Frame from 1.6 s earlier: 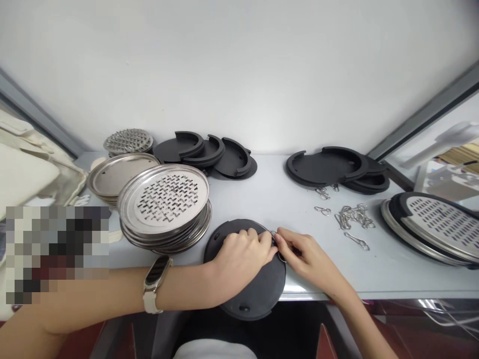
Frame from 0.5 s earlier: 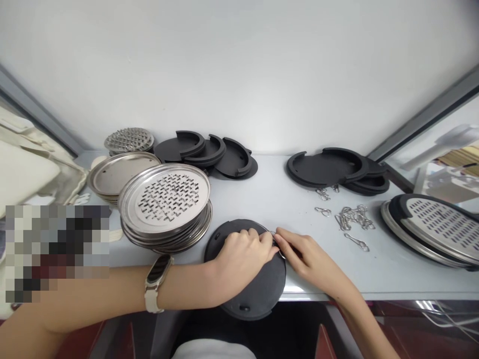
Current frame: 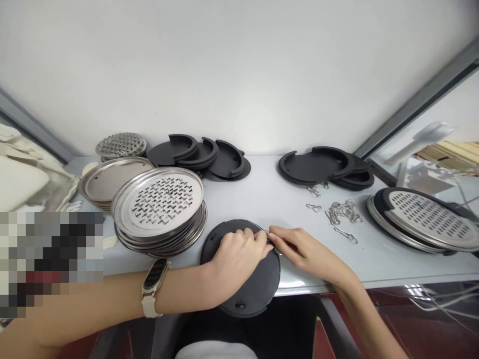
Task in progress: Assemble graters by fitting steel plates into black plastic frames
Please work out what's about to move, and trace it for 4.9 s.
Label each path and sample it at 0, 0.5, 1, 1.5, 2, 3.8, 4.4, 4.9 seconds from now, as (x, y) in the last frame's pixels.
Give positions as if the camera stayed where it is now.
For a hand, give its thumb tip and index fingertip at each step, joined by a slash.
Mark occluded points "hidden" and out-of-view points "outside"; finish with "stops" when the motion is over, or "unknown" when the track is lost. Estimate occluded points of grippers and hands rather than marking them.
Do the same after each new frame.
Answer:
round black holder with perforated steel face: (240, 267) (238, 261) (241, 255) (242, 258) (239, 275) hidden hidden (449, 211)
small metal clip: (273, 244) (294, 234) (290, 233) (324, 218) (323, 216) hidden hidden hidden
left hand: (262, 245)/(253, 245) (260, 237)/(249, 237) (258, 234)/(249, 232) (251, 305)/(258, 269) (239, 305)/(250, 287) (229, 282)/(244, 277) (228, 283)/(244, 282) (223, 286)/(240, 282)
right hand: (270, 237)/(281, 252) (293, 230)/(304, 246) (292, 229)/(295, 240) (324, 218)/(327, 227) (324, 218)/(323, 221) unknown

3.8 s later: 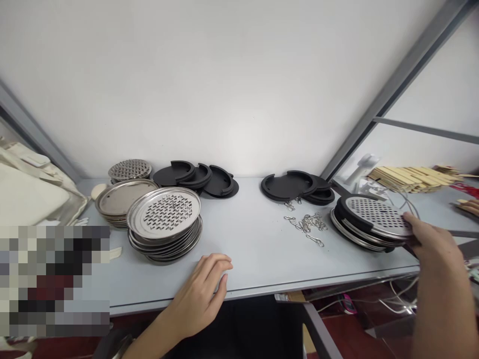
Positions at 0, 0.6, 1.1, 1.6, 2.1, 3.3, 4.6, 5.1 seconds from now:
round black holder with perforated steel face: hidden hidden (372, 215) (384, 221) stops
rimmed perforated steel lid: (164, 212) (164, 212) (164, 212) (166, 212) (165, 210) (244, 234) (257, 215) (257, 214)
plain round steel tray: (126, 196) (126, 196) (126, 196) (126, 196) (126, 196) (126, 196) (128, 196) (109, 194)
left hand: (222, 277)/(234, 271) (221, 278)/(233, 276) (217, 278)/(230, 274) (175, 243)/(177, 232) (165, 234)/(172, 231) (237, 260)/(245, 267) (111, 211)/(101, 220) (77, 210)/(79, 213)

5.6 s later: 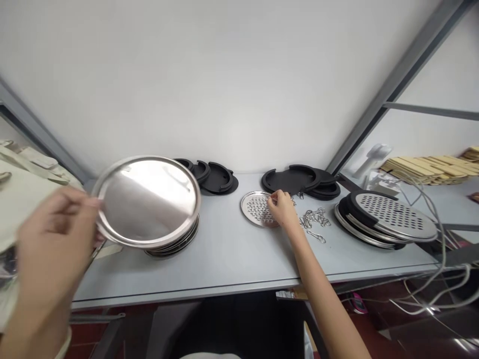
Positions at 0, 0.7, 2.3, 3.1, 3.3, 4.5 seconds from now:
plain round steel tray: (146, 201) (237, 247) (235, 252) stops
flat spiked steel disc: (130, 167) (130, 167) hidden hidden (127, 146) (259, 240)
left hand: (119, 205)/(113, 213) (217, 238)/(210, 245) unknown
right hand: (270, 198)/(270, 198) (269, 198)/(269, 198) (269, 201)/(269, 199) (268, 201)/(268, 199) (268, 201)/(268, 199) (263, 218)/(261, 217)

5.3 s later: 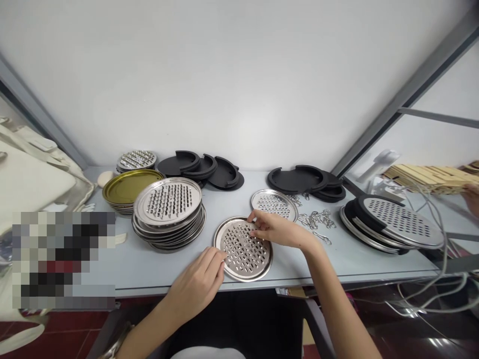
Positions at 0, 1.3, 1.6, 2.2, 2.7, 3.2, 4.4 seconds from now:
plain round steel tray: (242, 249) (243, 249) (243, 249) (243, 249) (243, 249) (242, 248) (235, 240)
flat spiked steel disc: (244, 247) (243, 247) (243, 247) (244, 247) (244, 246) (243, 245) (237, 239)
right hand: (253, 233)/(249, 225) (252, 230)/(246, 230) (254, 229)/(249, 228) (264, 235)/(275, 243) (265, 231)/(272, 242) (262, 224)/(267, 237) (262, 240)/(262, 242)

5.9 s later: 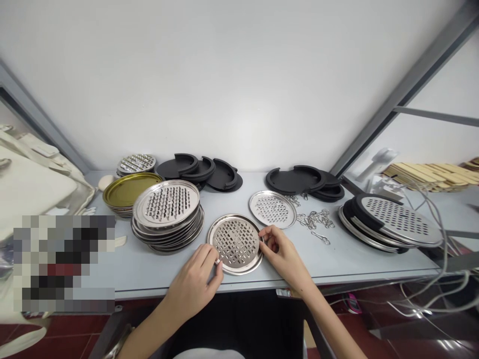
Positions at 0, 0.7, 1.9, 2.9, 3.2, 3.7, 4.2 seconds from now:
plain round steel tray: (235, 244) (234, 244) (238, 257) stops
flat spiked steel disc: (237, 242) (237, 242) (241, 251) stops
left hand: (217, 263)/(220, 265) (217, 260)/(221, 259) (260, 266)/(262, 237) (262, 264)/(261, 247) (263, 266)/(259, 250) (264, 268)/(260, 250) (267, 271)/(263, 248)

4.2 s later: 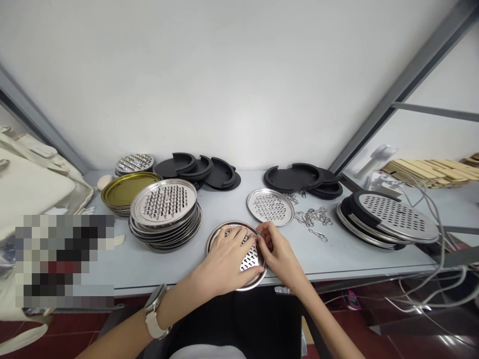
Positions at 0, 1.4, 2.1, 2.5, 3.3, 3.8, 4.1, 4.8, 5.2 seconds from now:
flat spiked steel disc: (239, 251) (238, 251) (239, 252) (238, 253) (237, 252) (238, 252) (237, 252) (237, 253) (240, 262)
left hand: (264, 268)/(260, 245) (260, 274)/(261, 237) (227, 276)/(226, 236) (217, 266)/(220, 252) (220, 266)/(222, 250) (231, 271)/(240, 256) (225, 271)/(228, 238) (230, 290)/(222, 237) (244, 318)/(256, 246)

